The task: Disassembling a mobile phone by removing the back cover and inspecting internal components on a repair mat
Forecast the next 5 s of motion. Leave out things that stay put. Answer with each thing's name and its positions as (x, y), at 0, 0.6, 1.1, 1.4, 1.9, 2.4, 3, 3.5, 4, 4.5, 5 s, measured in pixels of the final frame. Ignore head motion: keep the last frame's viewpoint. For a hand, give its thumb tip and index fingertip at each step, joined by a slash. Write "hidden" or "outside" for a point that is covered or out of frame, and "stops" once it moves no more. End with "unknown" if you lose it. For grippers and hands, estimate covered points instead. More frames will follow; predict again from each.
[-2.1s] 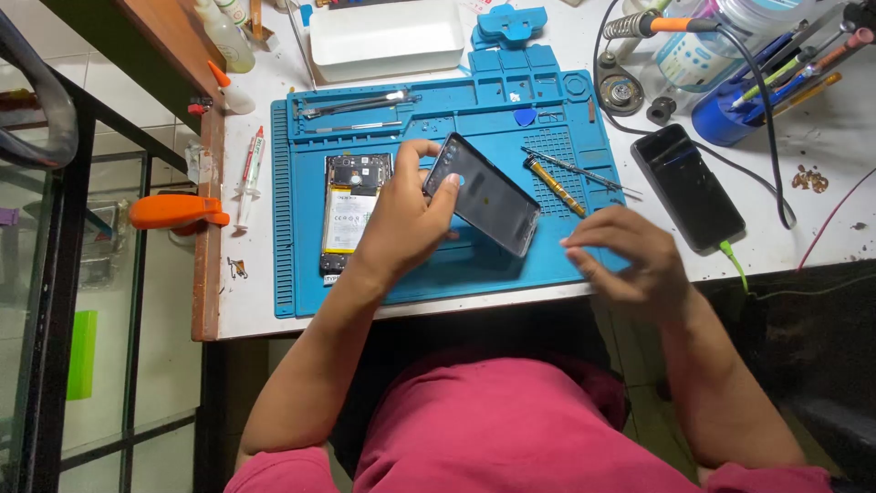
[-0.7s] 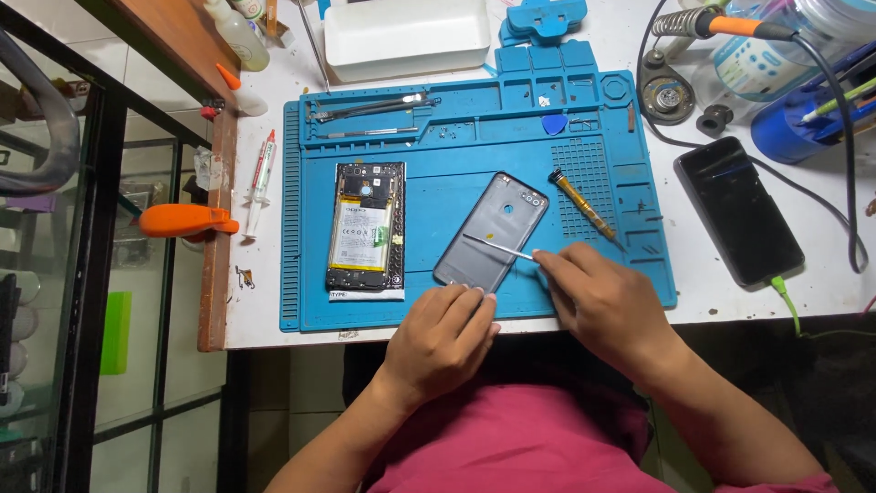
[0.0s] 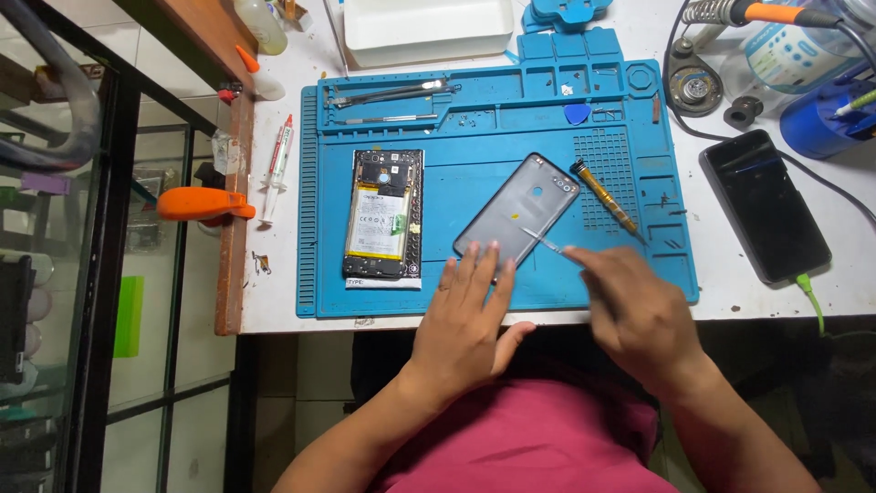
opened phone with exposed battery: (379, 215) (389, 215) (427, 220) (430, 228) stops
thin metal pry tool: (554, 246) (493, 288) (510, 261) (494, 282) (519, 244) (519, 250) (515, 255) (543, 231) (652, 196) (712, 154) (700, 175)
flat black patterned box: (408, 233) (418, 230) (450, 239) (436, 219) stops
left hand: (534, 317)/(513, 262) (416, 269)/(335, 214) (434, 279)/(381, 218) (432, 288)/(383, 228) (431, 289)/(384, 232) (430, 289)/(385, 234) (430, 290)/(385, 235) (431, 290)/(384, 235) (431, 288)/(378, 237) (449, 297)/(381, 241) (462, 296)/(385, 240)
right hand: (582, 275)/(565, 254) (523, 296)/(517, 283) (539, 283)/(529, 270) (520, 294)/(512, 285) (540, 268)/(532, 250) (532, 268)/(529, 255) (529, 269)/(527, 260) (563, 248)/(555, 241) (648, 237)/(626, 228) (700, 194)/(699, 169) (631, 226)/(623, 206)

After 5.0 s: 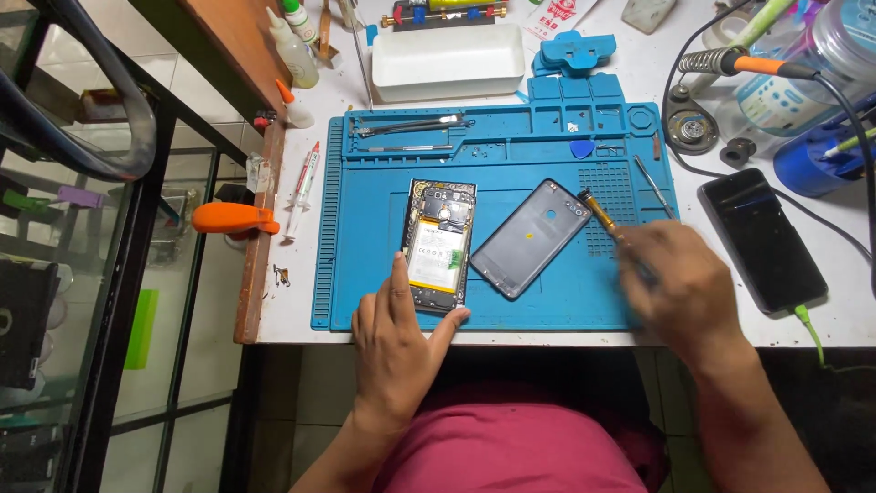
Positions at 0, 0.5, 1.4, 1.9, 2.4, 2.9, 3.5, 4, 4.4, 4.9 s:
grey phone back cover: (530, 238) (532, 242) (478, 152) (455, 152) (459, 158) (472, 163) (480, 176) (490, 178) (452, 210) (440, 211)
opened phone with exposed battery: (439, 249) (440, 246) (462, 220) stops
left hand: (467, 315)/(397, 258) (469, 310)/(396, 252) (442, 96)/(519, 107) (424, 99)/(486, 105) (433, 105)/(492, 110) (447, 112)/(505, 119) (455, 132)/(503, 123) (453, 133)/(515, 125) (409, 153)/(509, 160) (402, 147)/(508, 128)
right hand: (627, 252)/(619, 233) (558, 272)/(549, 268) (612, 125)/(596, 120) (624, 151)/(629, 147) (623, 147)/(632, 147) (630, 127)/(634, 125) (621, 146)/(624, 146) (619, 137)/(627, 140) (631, 123)/(637, 126) (641, 102)/(629, 85)

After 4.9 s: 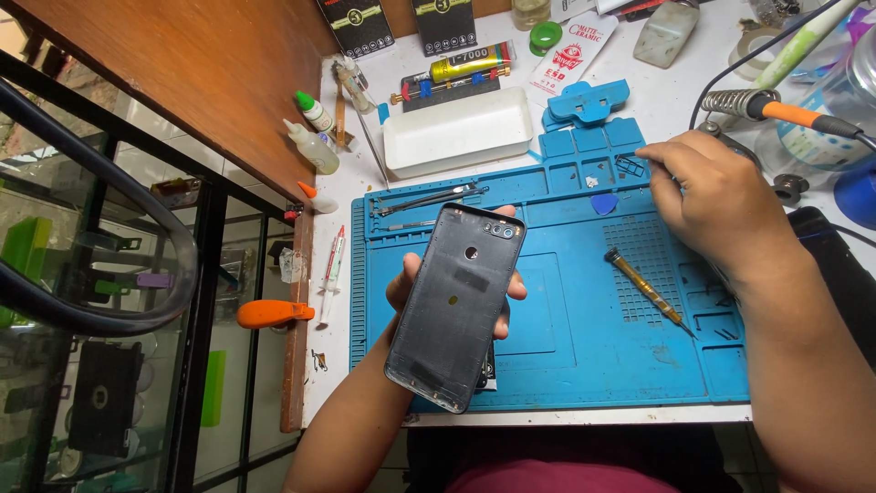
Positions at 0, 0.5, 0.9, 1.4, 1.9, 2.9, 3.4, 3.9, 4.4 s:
grey phone back cover: (454, 304) (547, 286) (558, 279) (560, 279) (558, 277) (556, 275) (559, 279) (567, 285) (567, 286)
left hand: (405, 263)/(513, 216) (531, 295)/(525, 199) (552, 325)/(520, 218) (556, 321)/(519, 227) (551, 303)/(514, 222) (569, 318)/(523, 232) (571, 318)/(523, 235) (568, 318)/(524, 232) (562, 314)/(523, 228)
right hand: (657, 165)/(640, 150) (577, 260)/(574, 242) (588, 253)/(596, 247) (585, 254)/(581, 250) (582, 249)/(567, 231) (578, 252)/(572, 253) (575, 257)/(578, 244) (575, 253)/(560, 232) (567, 253)/(557, 235)

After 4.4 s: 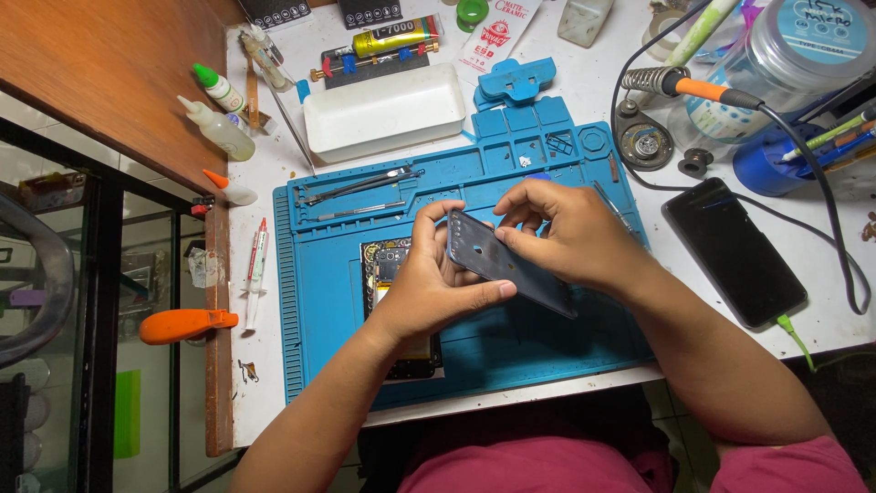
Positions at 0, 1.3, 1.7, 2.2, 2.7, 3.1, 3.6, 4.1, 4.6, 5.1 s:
grey phone back cover: (511, 266) (445, 293) (454, 300) (447, 308) (438, 310) (436, 309) (448, 307) (461, 277) (468, 273) (471, 267)
left hand: (508, 294)/(464, 210) (449, 239)/(473, 247) (456, 260)/(488, 237) (455, 269)/(493, 251) (453, 262)/(483, 283) (451, 259)/(474, 286) (453, 270)/(488, 251) (443, 258)/(491, 239) (454, 285)/(490, 245) (465, 295)/(479, 216)
right hand: (509, 232)/(497, 215) (479, 273)/(481, 283) (479, 275)/(481, 286) (489, 274)/(486, 285) (478, 289)/(467, 300) (482, 293)/(469, 303) (485, 290)/(474, 302) (500, 251)/(485, 263) (501, 242)/(492, 258) (498, 261)/(477, 212)

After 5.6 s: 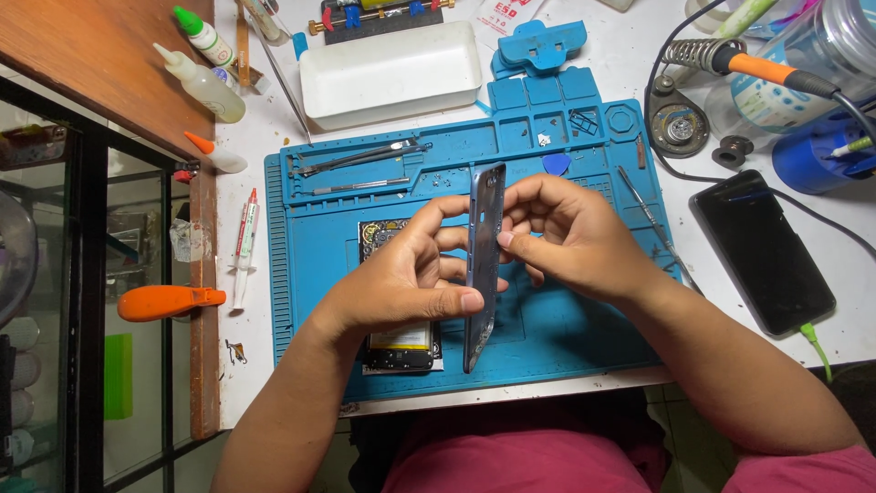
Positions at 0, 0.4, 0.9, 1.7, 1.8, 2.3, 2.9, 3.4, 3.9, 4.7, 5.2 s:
grey phone back cover: (483, 264) (485, 269) (487, 275) (488, 274) (489, 274) (488, 273) (492, 275) (498, 275) (487, 265) (483, 242) (481, 240)
left hand: (480, 307)/(491, 208) (479, 315)/(489, 209) (480, 322)/(490, 210) (479, 326)/(492, 211) (481, 326)/(493, 211) (484, 323)/(491, 208) (495, 334)/(495, 223) (501, 340)/(502, 222) (480, 300)/(488, 213) (462, 237)/(489, 222) (462, 234)/(487, 220)
right hand: (503, 244)/(490, 209) (498, 248)/(489, 206) (502, 251)/(495, 212) (503, 247)/(493, 205) (505, 247)/(495, 204) (510, 250)/(490, 198) (504, 247)/(495, 208) (501, 242)/(502, 210) (574, 193)/(562, 139) (619, 159)/(597, 157) (601, 152)/(597, 155)

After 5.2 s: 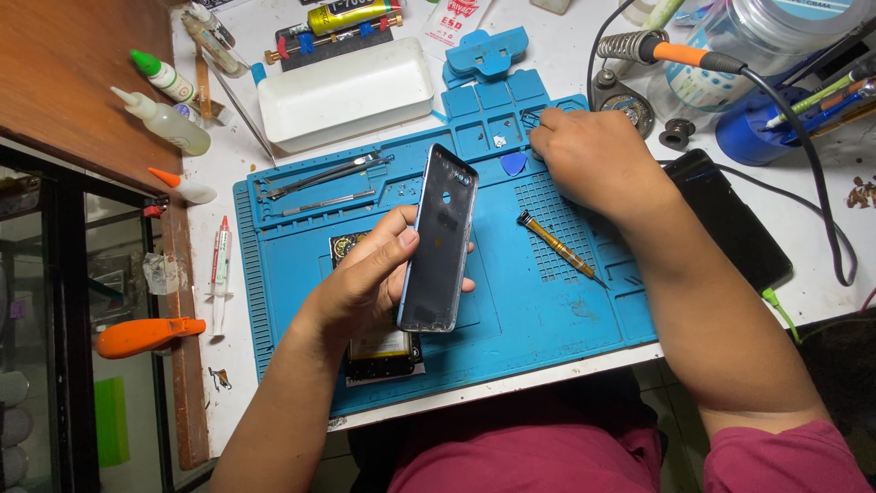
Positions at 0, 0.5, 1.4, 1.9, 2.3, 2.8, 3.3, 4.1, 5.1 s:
grey phone back cover: (438, 240) (446, 247) (436, 270) (445, 267) (452, 269) (465, 275) (464, 280) (473, 292) (474, 292)
left hand: (416, 235)/(445, 221) (418, 243)/(459, 229) (410, 244)/(466, 239) (422, 236)/(473, 235) (431, 267)/(478, 241) (441, 277)/(476, 252) (441, 282)/(477, 257) (445, 292)/(483, 270) (444, 291)/(479, 274)
right hand: (553, 146)/(551, 149) (525, 159)/(533, 164) (466, 225)/(445, 224) (482, 207)/(464, 210) (490, 214)/(471, 212) (492, 220)/(484, 219) (487, 228)/(484, 229) (486, 235)/(475, 232) (485, 238)/(476, 248)

